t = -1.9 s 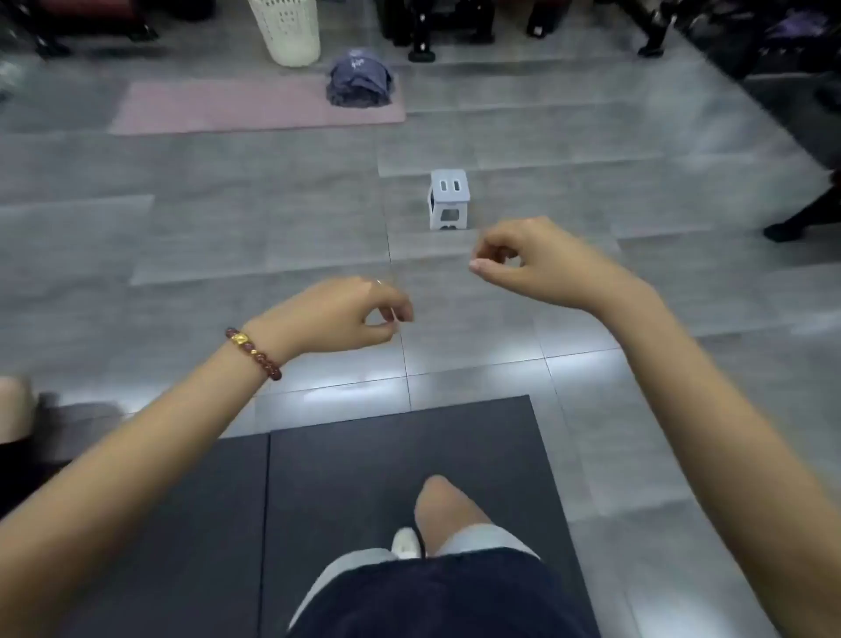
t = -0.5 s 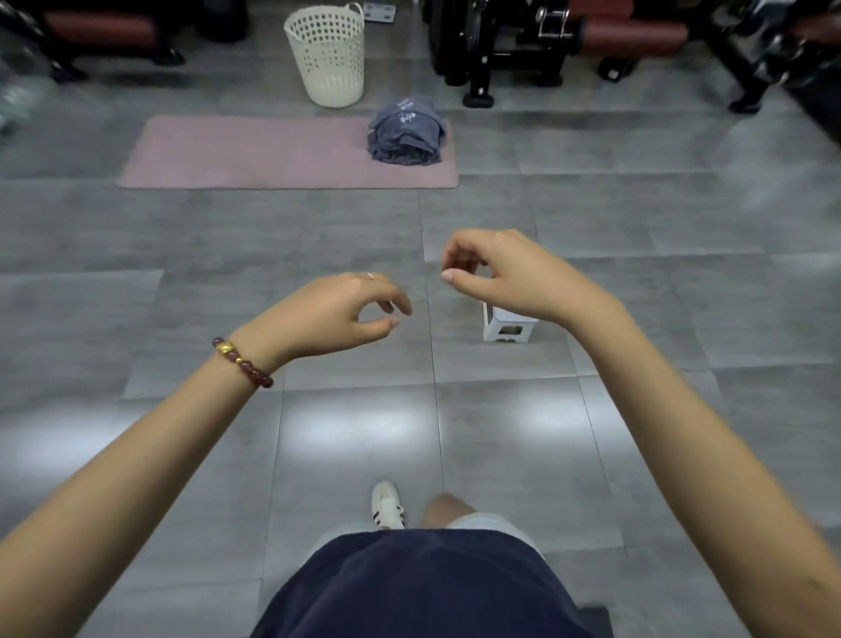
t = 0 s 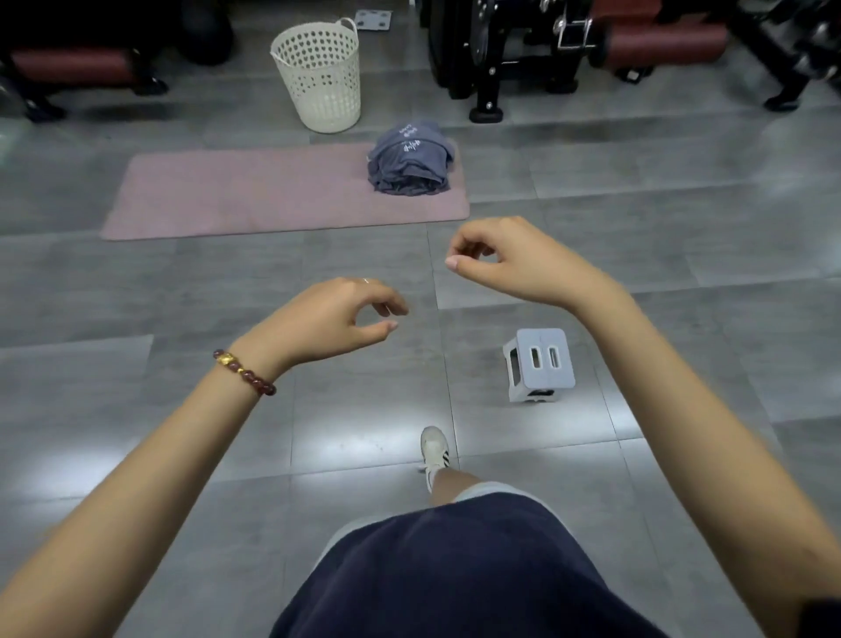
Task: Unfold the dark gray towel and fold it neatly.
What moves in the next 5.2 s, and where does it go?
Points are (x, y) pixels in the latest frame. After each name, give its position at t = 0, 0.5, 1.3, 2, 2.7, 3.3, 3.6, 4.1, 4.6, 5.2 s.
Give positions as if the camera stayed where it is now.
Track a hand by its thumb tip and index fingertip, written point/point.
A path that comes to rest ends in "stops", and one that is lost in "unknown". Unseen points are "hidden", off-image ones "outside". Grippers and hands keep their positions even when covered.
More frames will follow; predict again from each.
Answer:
dark gray towel with white logo: (414, 158) (414, 158) (414, 158) (414, 158) (414, 158) (410, 164) (409, 161) (337, 122) (294, 118) (280, 153)
left hand: (396, 327)/(403, 318) (310, 107)/(321, 119) outside outside (313, 103)/(316, 101) (326, 148)/(328, 146) (318, 140)/(322, 141) (314, 127)/(310, 102) (264, 83)/(266, 81) (231, 124)/(237, 124)
right hand: (448, 265)/(453, 270) (341, 58)/(349, 67) outside outside (363, 121)/(377, 121) (385, 158)/(387, 158) (384, 151)/(388, 155) (322, 100)/(318, 98) (265, 77)/(268, 69) (274, 138)/(275, 147)

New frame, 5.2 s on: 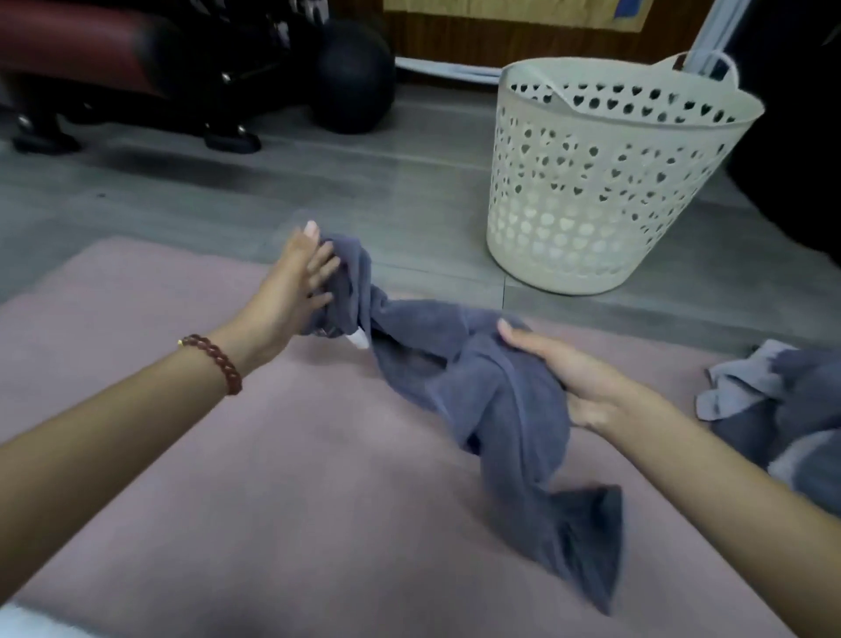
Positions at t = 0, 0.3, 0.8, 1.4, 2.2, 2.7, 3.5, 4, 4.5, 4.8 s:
dark gray towel with white logo: (467, 375) (478, 408) (491, 429) (484, 418) (508, 441) (529, 428) outside hidden outside (617, 115)
left hand: (313, 226)/(340, 229) (450, 444)/(438, 410) (433, 535)/(424, 509) (354, 387)/(370, 385) (395, 404)/(406, 412) (415, 381)/(414, 364) unknown
right hand: (491, 336)/(467, 360) (527, 395)/(552, 371) (502, 553)/(505, 529) (719, 460)/(716, 430) (747, 480)/(741, 485) (764, 449)/(753, 435) unknown

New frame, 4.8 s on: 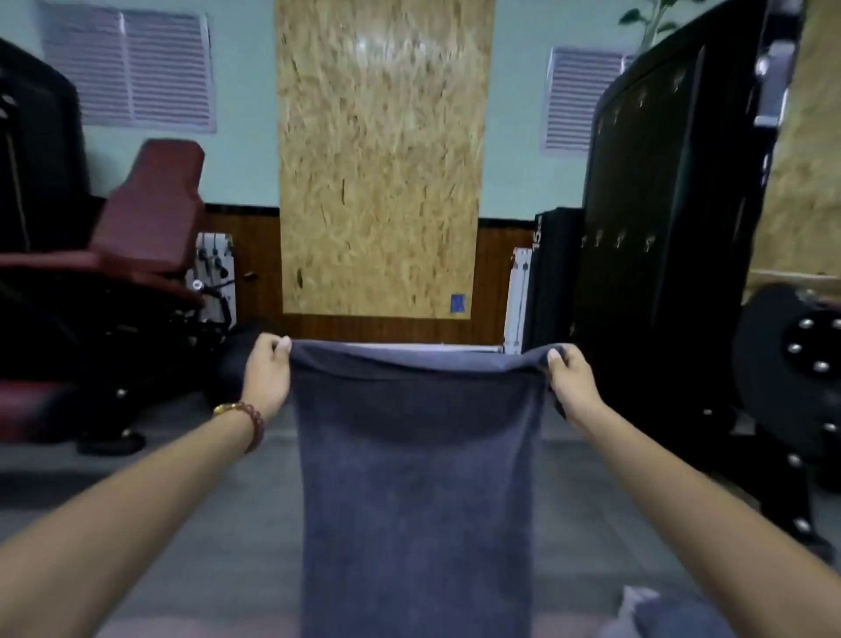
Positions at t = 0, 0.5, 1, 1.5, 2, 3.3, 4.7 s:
dark gray towel with white logo: (418, 487) outside outside outside outside outside outside
left hand: (282, 342)/(286, 354) outside outside outside outside outside outside
right hand: (554, 355)/(543, 354) outside outside outside outside outside outside

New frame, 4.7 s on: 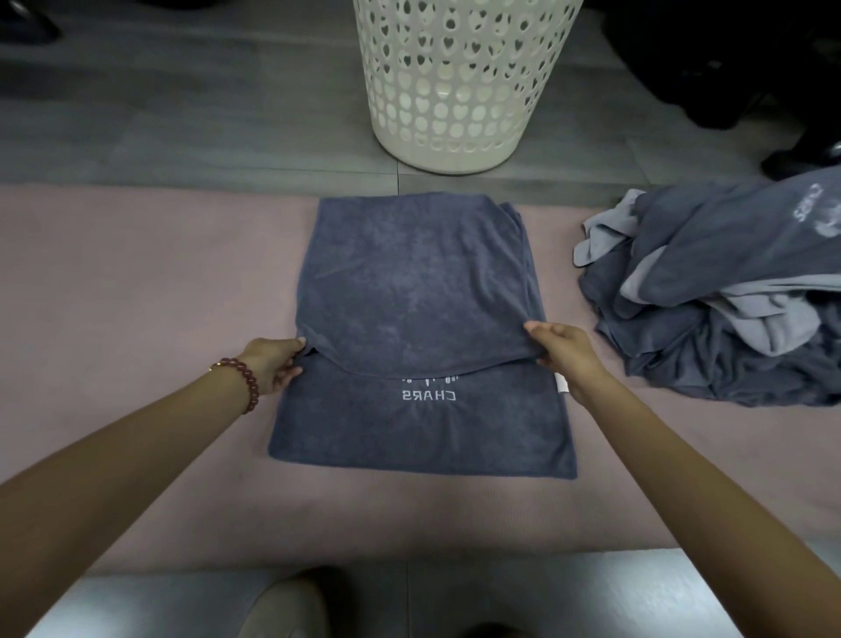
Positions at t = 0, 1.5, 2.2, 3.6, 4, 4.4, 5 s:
dark gray towel with white logo: (420, 329) (424, 340) (428, 341) (483, 0) (454, 228) (446, 296) (436, 369)
left hand: (306, 340)/(299, 349) (279, 444)/(272, 435) (304, 431)/(301, 411) outside (271, 217)/(262, 208) (281, 349)/(310, 344) (268, 459)/(268, 470)
right hand: (527, 326)/(522, 323) (559, 456)/(571, 439) (555, 447)/(569, 439) outside (640, 262)/(637, 263) (586, 388)/(560, 379) (574, 505)/(570, 510)

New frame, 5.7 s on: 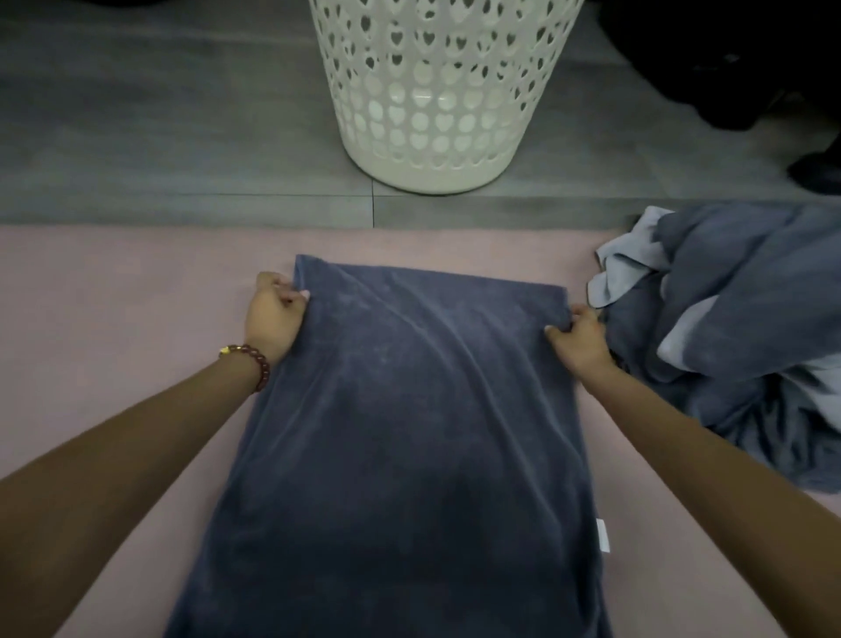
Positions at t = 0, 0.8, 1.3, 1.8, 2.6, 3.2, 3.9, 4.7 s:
dark gray towel with white logo: (420, 441) (418, 415) (420, 412) (420, 410) (419, 453) (417, 463) (416, 465) (416, 477)
left hand: (300, 291)/(289, 284) (285, 266)/(293, 263) (293, 270)/(301, 248) (294, 268)/(300, 252) (287, 387)/(276, 362) (264, 392)/(262, 380) (274, 501)/(280, 458) (232, 620)/(225, 575)
right hand: (550, 327)/(569, 312) (562, 303)/(557, 280) (570, 303)/(561, 286) (566, 300)/(559, 279) (531, 443)/(547, 400) (547, 495)/(573, 441) (529, 584)/(531, 515) outside/(599, 630)

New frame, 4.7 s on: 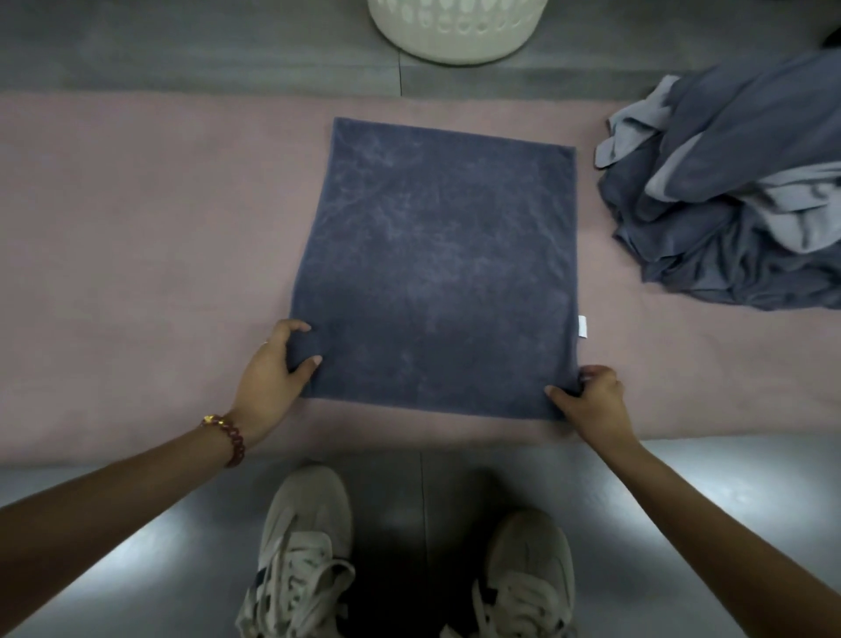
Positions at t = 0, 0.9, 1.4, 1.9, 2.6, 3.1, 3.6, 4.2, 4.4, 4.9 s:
dark gray towel with white logo: (442, 270) (441, 266) (441, 268) (437, 276) (437, 272) (438, 282) (438, 280) (461, 218) (500, 28) outside
left hand: (314, 356)/(308, 326) (296, 348)/(282, 338) (293, 366)/(280, 376) (278, 332)/(268, 343) (302, 365)/(298, 367) (291, 345)/(282, 366) (288, 337)/(281, 354) (258, 166)/(266, 171) outside unknown
right hand: (543, 386)/(570, 382) (582, 346)/(599, 345) (566, 394)/(592, 410) (580, 370)/(600, 370) (553, 387)/(569, 398) (561, 388)/(580, 404) (544, 389)/(551, 378) (644, 262)/(648, 262) outside unknown

